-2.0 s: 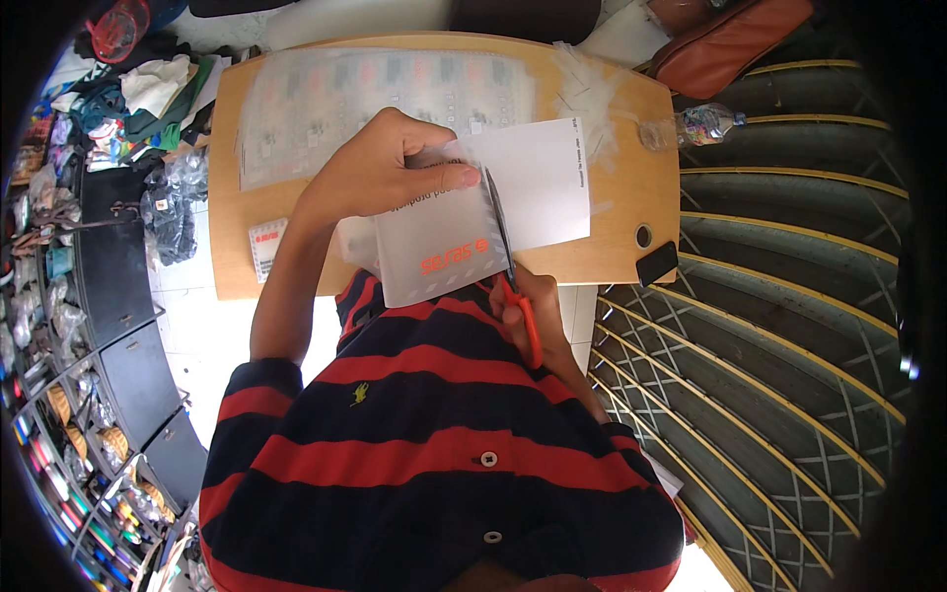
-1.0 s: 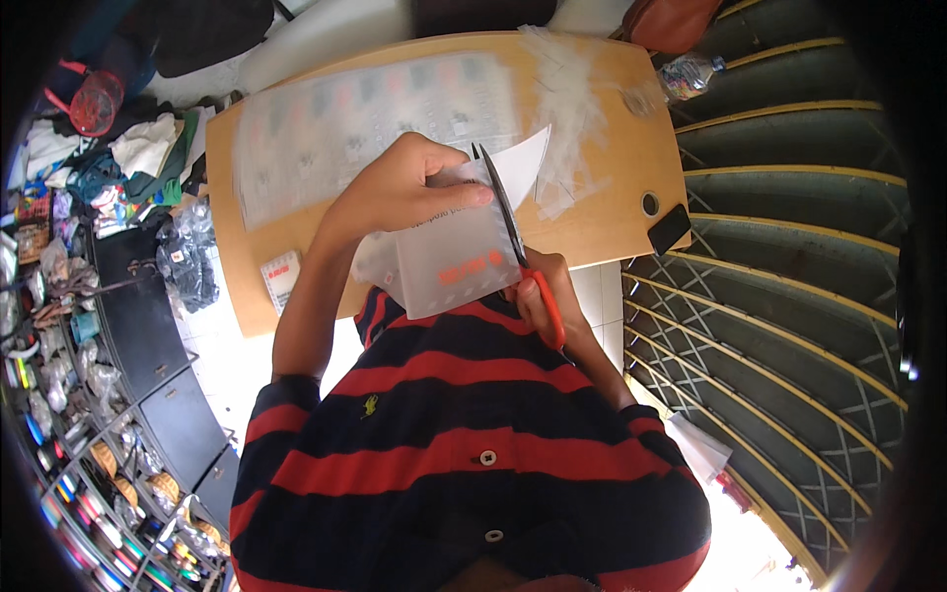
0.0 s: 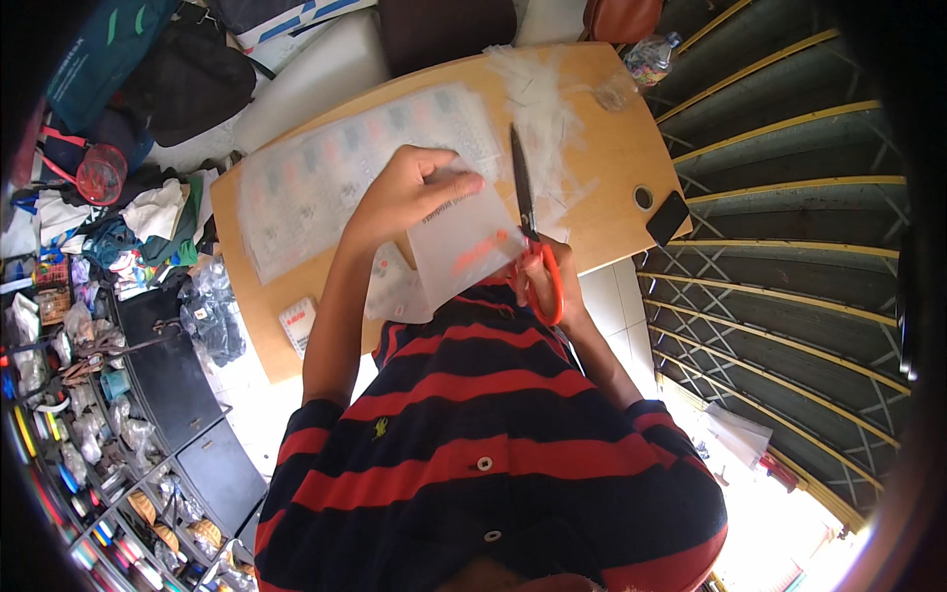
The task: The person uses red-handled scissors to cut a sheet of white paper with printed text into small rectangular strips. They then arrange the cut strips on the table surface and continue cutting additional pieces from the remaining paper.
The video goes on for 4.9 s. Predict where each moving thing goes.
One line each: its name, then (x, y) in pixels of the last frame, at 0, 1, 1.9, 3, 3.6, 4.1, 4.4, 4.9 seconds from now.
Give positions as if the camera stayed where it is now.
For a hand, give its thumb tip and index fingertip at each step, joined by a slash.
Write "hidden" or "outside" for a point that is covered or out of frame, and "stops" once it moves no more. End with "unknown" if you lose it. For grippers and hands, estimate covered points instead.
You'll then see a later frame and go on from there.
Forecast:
red-handled scissors: (530, 237) (579, 187) (604, 185) (509, 287) (482, 306) (544, 198) (609, 149) (634, 177)
translucent sheet with red logo and text: (462, 234) (502, 193) (489, 168) (489, 168) hidden hidden hidden hidden
translucent sheet with small printed icons: hidden (448, 256) (434, 245) (366, 228) (351, 247) (396, 205) (446, 191) (448, 195)
left hand: (476, 182)/(449, 196) (491, 180)/(483, 171) (432, 221)/(427, 223) (362, 188)/(367, 193) (329, 216)/(330, 207) (406, 234)/(384, 218) (427, 327)/(428, 286) (446, 174)/(440, 169)
right hand: (514, 256)/(514, 265) (521, 210)/(540, 207) (593, 189)/(585, 191) (531, 304)/(514, 303) (473, 375)/(483, 316) (477, 243)/(497, 229) (531, 194)/(569, 184) (643, 207)/(601, 212)

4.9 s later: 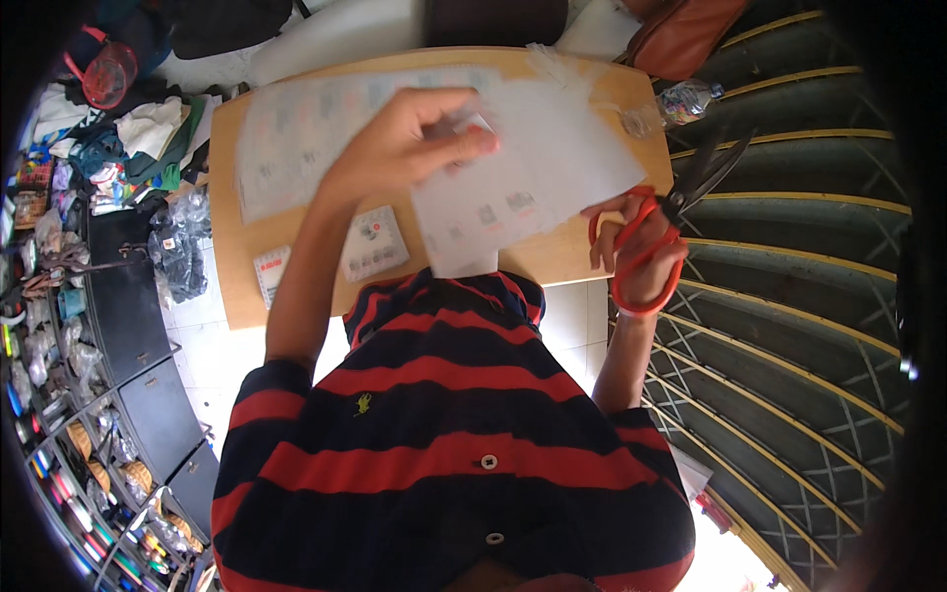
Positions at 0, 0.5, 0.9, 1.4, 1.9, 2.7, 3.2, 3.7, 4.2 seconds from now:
red-handled scissors: (669, 207) (520, 295) (521, 284) (518, 283) (519, 286) (520, 284) (523, 277) (529, 249) (502, 197)
translucent sheet with small printed icons: (511, 170) (435, 160) (424, 164) (425, 169) (429, 189) (437, 214) (446, 225) (460, 210) (445, 190)
left hand: (499, 149)/(490, 144) (423, 112)/(408, 109) (411, 112)/(401, 110) (425, 119)/(409, 115) (445, 143)/(421, 140) (457, 162)/(437, 162) (477, 173)/(446, 176) (502, 166)/(467, 171) (477, 153)/(447, 160)
right hand: (672, 237)/(626, 230) (500, 334)/(502, 307) (496, 328)/(507, 302) (523, 325)/(509, 306) (520, 330)/(509, 307) (511, 315)/(516, 310) (527, 295)/(511, 302) (531, 248)/(512, 276) (503, 198)/(497, 244)

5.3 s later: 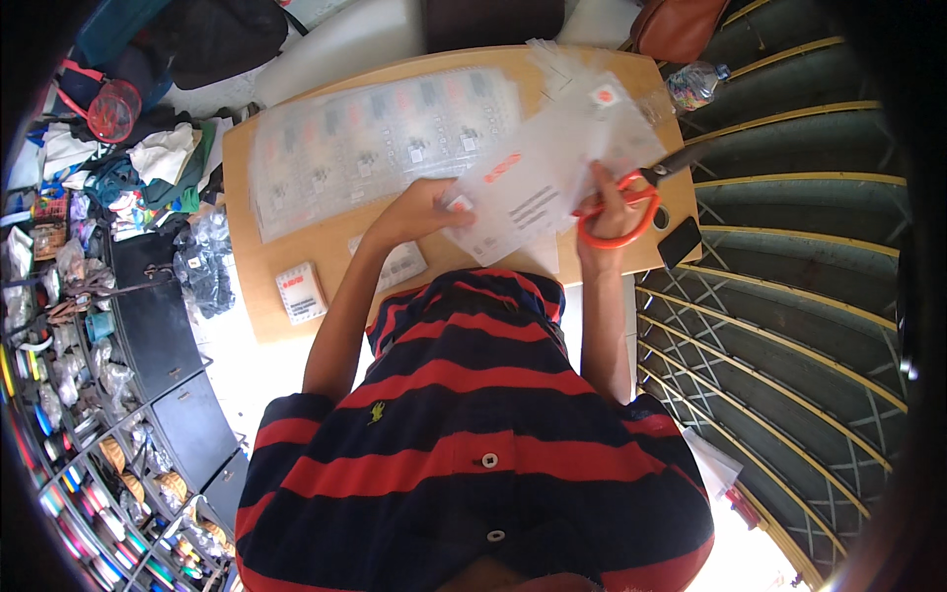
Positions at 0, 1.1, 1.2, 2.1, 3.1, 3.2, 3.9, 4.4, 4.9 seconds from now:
red-handled scissors: (648, 176) (530, 150) (527, 148) (582, 252) (626, 230) (629, 227) (636, 218) (627, 197) (442, 128)
translucent sheet with small printed icons: (545, 170) (456, 147) (456, 146) (417, 129) stops
left hand: (470, 216)/(471, 199) (297, 182)/(297, 182) (297, 179)/(297, 179) (408, 223)/(396, 196) (521, 280)/(529, 242) (518, 281)/(522, 244) (523, 282)/(527, 243) (427, 200)/(408, 183) (377, 202)/(340, 169)
right hand: (597, 172)/(601, 170) (501, 159)/(517, 163) (498, 158)/(514, 162) (568, 253)/(577, 274) (609, 241)/(616, 238) (613, 241)/(622, 238) (617, 231)/(636, 227) (618, 207)/(625, 201) (462, 147)/(457, 132)

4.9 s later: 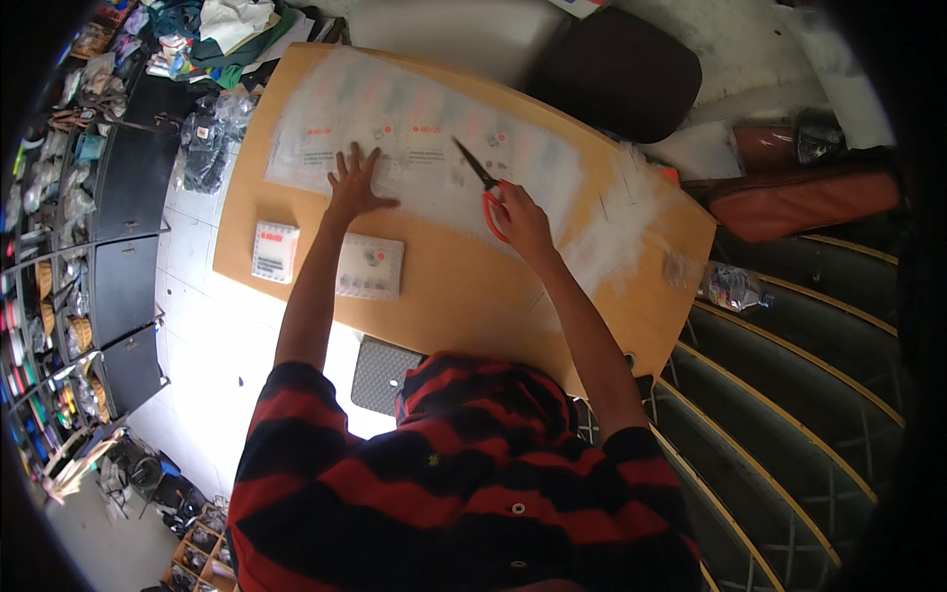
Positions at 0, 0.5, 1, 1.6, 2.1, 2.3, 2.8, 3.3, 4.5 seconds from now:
red-handled scissors: (491, 185) (447, 148) stops
pile of translucent paper strips: (614, 229) (614, 229) (614, 229) (614, 229) (604, 252) (609, 245) (600, 243) (592, 247) (569, 300)
left hand: (391, 202)/(376, 149) (391, 211)/(379, 152) (388, 188)/(380, 143) (497, 343)/(513, 304) (484, 323)/(483, 302) (494, 321)/(488, 295) (539, 295)/(549, 252) (538, 310)/(551, 278) (575, 271)/(585, 242)
right hand: (498, 207)/(503, 191) (474, 234)/(484, 195) (490, 222)/(501, 187) (540, 339)/(563, 316) (553, 330)/(574, 299) (547, 306)/(566, 275) (579, 273)/(602, 257) (592, 236)/(611, 221) (587, 244)/(599, 227)

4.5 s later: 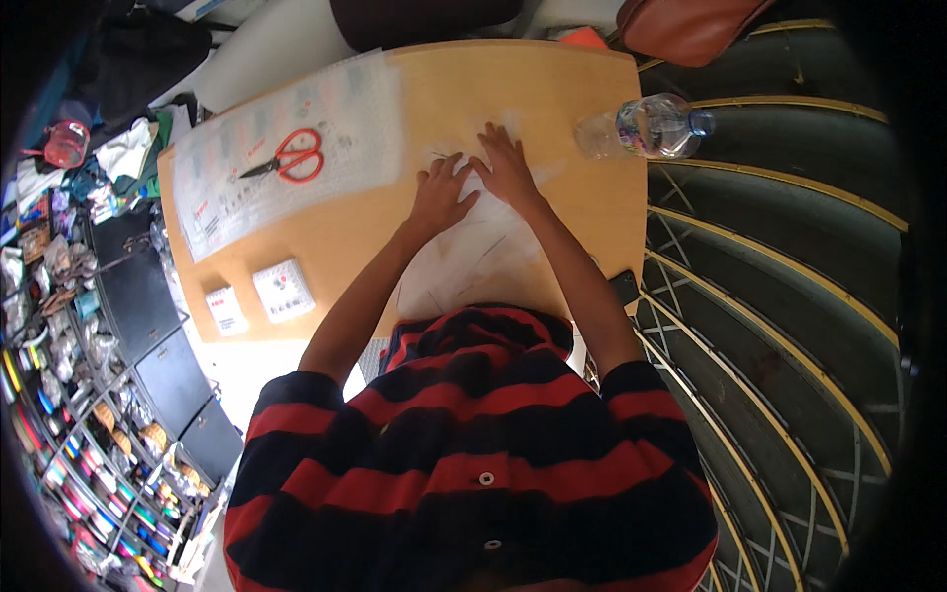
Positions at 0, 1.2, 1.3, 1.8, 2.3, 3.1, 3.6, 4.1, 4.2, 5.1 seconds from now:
pile of translucent paper strips: (476, 229) (453, 247) (454, 248) (461, 239) (453, 243) (464, 264) (464, 263) (468, 262) (465, 263) (475, 260)
left hand: (472, 196)/(467, 161) (452, 320)/(430, 271) (443, 318)/(434, 271) (437, 307)/(449, 262) (431, 306)/(445, 263) (446, 245)/(441, 215) (448, 218)/(440, 187) (463, 218)/(458, 182) (457, 215)/(453, 179) (488, 238)/(491, 198)
right hand: (473, 160)/(481, 135) (481, 275)/(491, 223) (488, 297)/(490, 244) (491, 292)/(497, 244) (461, 308)/(470, 257) (463, 211)/(481, 178) (479, 221)/(496, 190) (480, 224)/(488, 193) (482, 225)/(492, 193) (485, 254)/(526, 231)

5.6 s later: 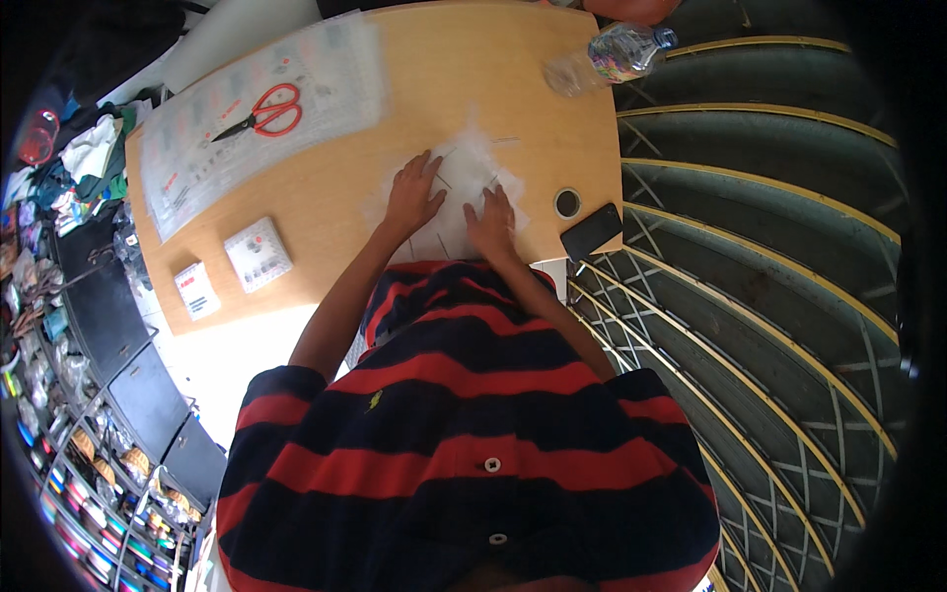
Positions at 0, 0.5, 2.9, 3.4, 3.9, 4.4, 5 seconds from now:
pile of translucent paper strips: (456, 195) (444, 203) (448, 207) (441, 189) stops
left hand: (444, 198)/(438, 158) (427, 251)/(431, 187) unknown
right hand: (459, 210)/(490, 179) (463, 226)/(454, 165) (503, 221)/(499, 204) (480, 230)/(485, 183) (466, 240)/(460, 195) (454, 233)/(444, 201) (471, 240)/(471, 211)

